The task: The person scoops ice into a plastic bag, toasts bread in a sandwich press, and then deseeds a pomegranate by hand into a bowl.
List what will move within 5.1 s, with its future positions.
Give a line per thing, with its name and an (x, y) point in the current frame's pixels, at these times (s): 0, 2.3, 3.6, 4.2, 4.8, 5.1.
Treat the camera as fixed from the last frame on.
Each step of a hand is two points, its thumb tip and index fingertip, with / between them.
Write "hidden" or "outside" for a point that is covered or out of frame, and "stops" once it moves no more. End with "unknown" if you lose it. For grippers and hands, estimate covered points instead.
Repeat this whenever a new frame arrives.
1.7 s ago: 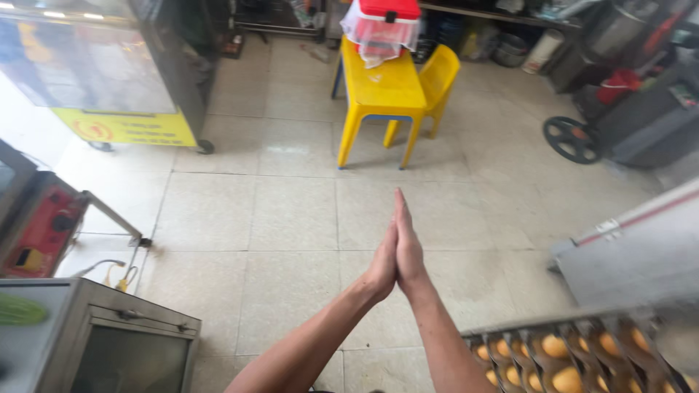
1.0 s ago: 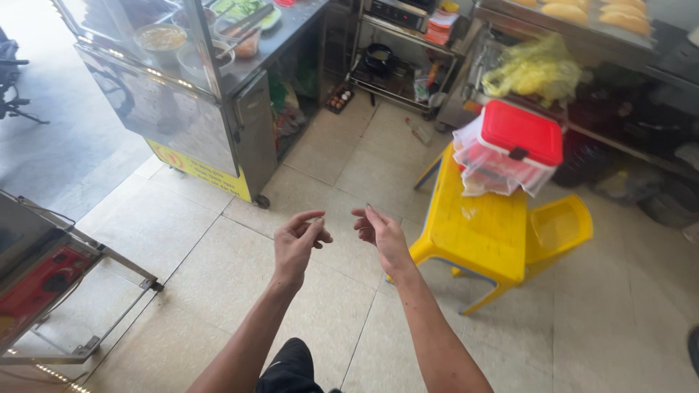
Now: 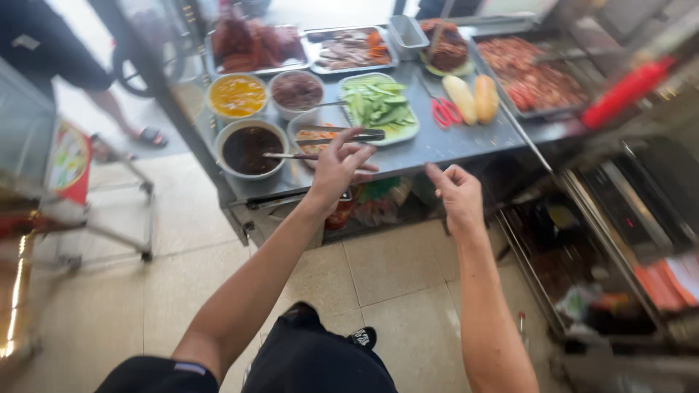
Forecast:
clear plastic bag: hidden hidden (346, 33) (239, 259) outside outside

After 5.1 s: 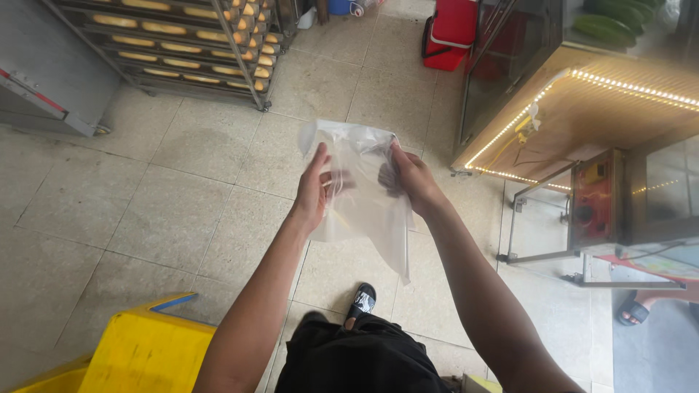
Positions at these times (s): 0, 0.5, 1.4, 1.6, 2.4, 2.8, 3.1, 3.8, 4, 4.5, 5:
clear plastic bag: (360, 191) (374, 64) outside outside outside outside outside outside outside outside outside
red cooler lid: (454, 22) (454, 22) (454, 22) (454, 22) (454, 22) (454, 22) (454, 22) (449, 10) outside outside outside
perforated metal ladle: hidden hidden hidden hidden hidden hidden hidden hidden (446, 1) (446, 1) (438, 40)
left hand: (329, 148)/(327, 153) (350, 45)/(351, 50) outside outside outside outside outside outside outside outside outside
right hand: (396, 140)/(380, 153) (384, 18)/(395, 7) outside outside outside outside (429, 6)/(423, 17) (433, 29)/(427, 35) (458, 18)/(454, 24) (431, 35)/(430, 45) (420, 75)/(429, 80)

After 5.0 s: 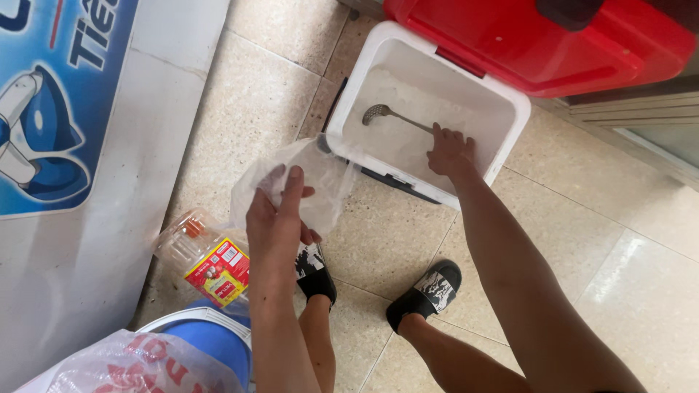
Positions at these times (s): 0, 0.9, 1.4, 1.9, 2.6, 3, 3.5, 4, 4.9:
clear plastic bag: (297, 186) (275, 165) (279, 157) (315, 166) (300, 169) (292, 163) (280, 143) (267, 152) (291, 152)
perforated metal ladle: (398, 117) (368, 124) (402, 126) (336, 196) (477, 96) (418, 141) (384, 132) (412, 156) (438, 109)
left hand: (298, 174)/(287, 171) (229, 163)/(230, 142) (207, 147)/(228, 116) (187, 159)/(255, 96) (146, 182)/(197, 98) (196, 178)/(215, 103) (200, 139)/(214, 91) (222, 141)/(227, 97) (175, 181)/(184, 120)
right hand: (430, 150)/(439, 123) (390, 134)/(389, 138) (440, 138)/(436, 138) (371, 185)/(362, 170) (519, 150)/(501, 146) (429, 154)/(429, 154) (415, 139)/(410, 140) (473, 154)/(467, 149) (465, 123)/(458, 127)

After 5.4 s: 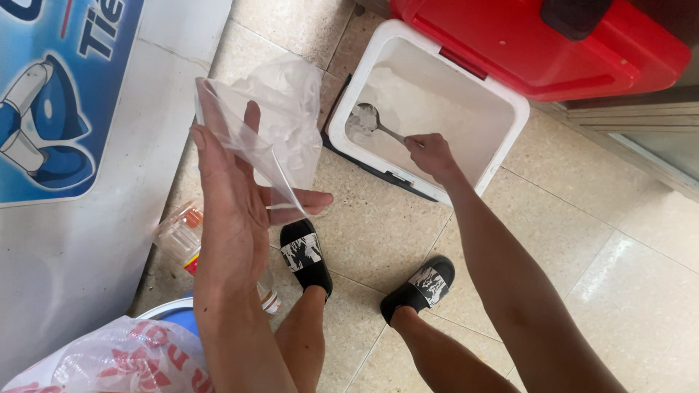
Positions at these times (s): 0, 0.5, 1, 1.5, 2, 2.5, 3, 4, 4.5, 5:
clear plastic bag: (271, 126) (255, 142) (338, 184) (324, 174) (297, 163) (310, 178) (391, 230) (346, 135) (347, 127) (355, 143)
perforated metal ladle: (382, 129) (425, 174) hidden (467, 153) (404, 150) (506, 276) hidden (477, 149) (431, 142) (531, 181)
left hand: (180, 122)/(201, 77) (81, 209)/(164, 78) (202, 213)/(243, 97) (168, 246)/(201, 102) (138, 228)/(182, 86) (135, 260)/(204, 86) (211, 315)/(292, 111) (95, 234)/(202, 72) (123, 239)/(202, 81) (171, 254)/(214, 66)
right hand: (406, 137)/(405, 138) (495, 154)/(487, 153) (452, 209)/(447, 186) (460, 158)/(460, 157) (424, 145)/(420, 146) (520, 183)/(507, 176) (464, 239)/(455, 215) (460, 158)/(461, 160) (422, 134)/(415, 138) (490, 151)/(478, 153)

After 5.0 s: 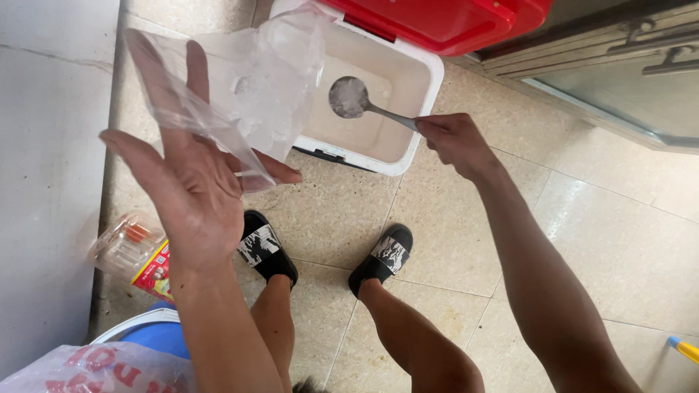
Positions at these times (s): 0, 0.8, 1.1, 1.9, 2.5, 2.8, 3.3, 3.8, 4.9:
clear plastic bag: (249, 93) (290, 87) (294, 78) (353, 109) (388, 211) (337, 252) outside outside outside
red cooler lid: (442, 20) (442, 20) (442, 20) (442, 20) (442, 20) (442, 20) (463, 72) hidden hidden
perforated metal ladle: (372, 108) (465, 73) (403, 85) (492, 129) hidden outside outside hidden hidden
left hand: (99, 149)/(137, 44) (140, 152)/(163, 67) (128, 158)/(143, 57) (271, 159)/(270, 41) (315, 218)/(334, 148) (253, 294)/(270, 180) unknown
right hand: (418, 124)/(411, 128) (452, 137)/(449, 129) (395, 113)/(393, 119) (453, 152)/(442, 150) (444, 266)/(445, 242) (453, 217)/(451, 204) (529, 134)/(544, 77) (681, 374)/(596, 304) outside

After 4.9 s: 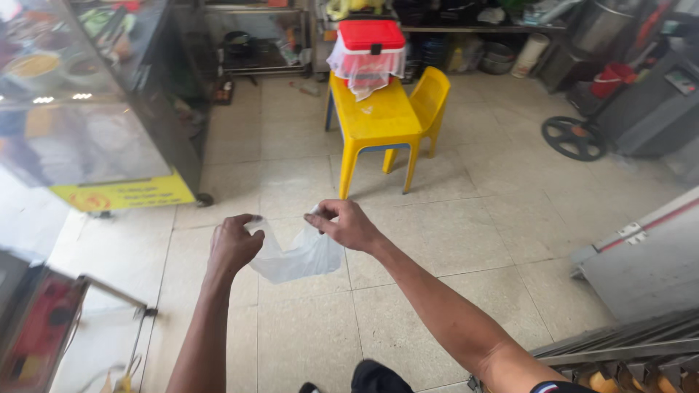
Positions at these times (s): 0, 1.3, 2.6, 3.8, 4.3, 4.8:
clear plastic bag: (297, 253) outside outside outside outside hidden
left hand: (258, 230)/(253, 221) outside outside outside outside outside
right hand: (306, 218)/(315, 225) outside outside outside outside outside

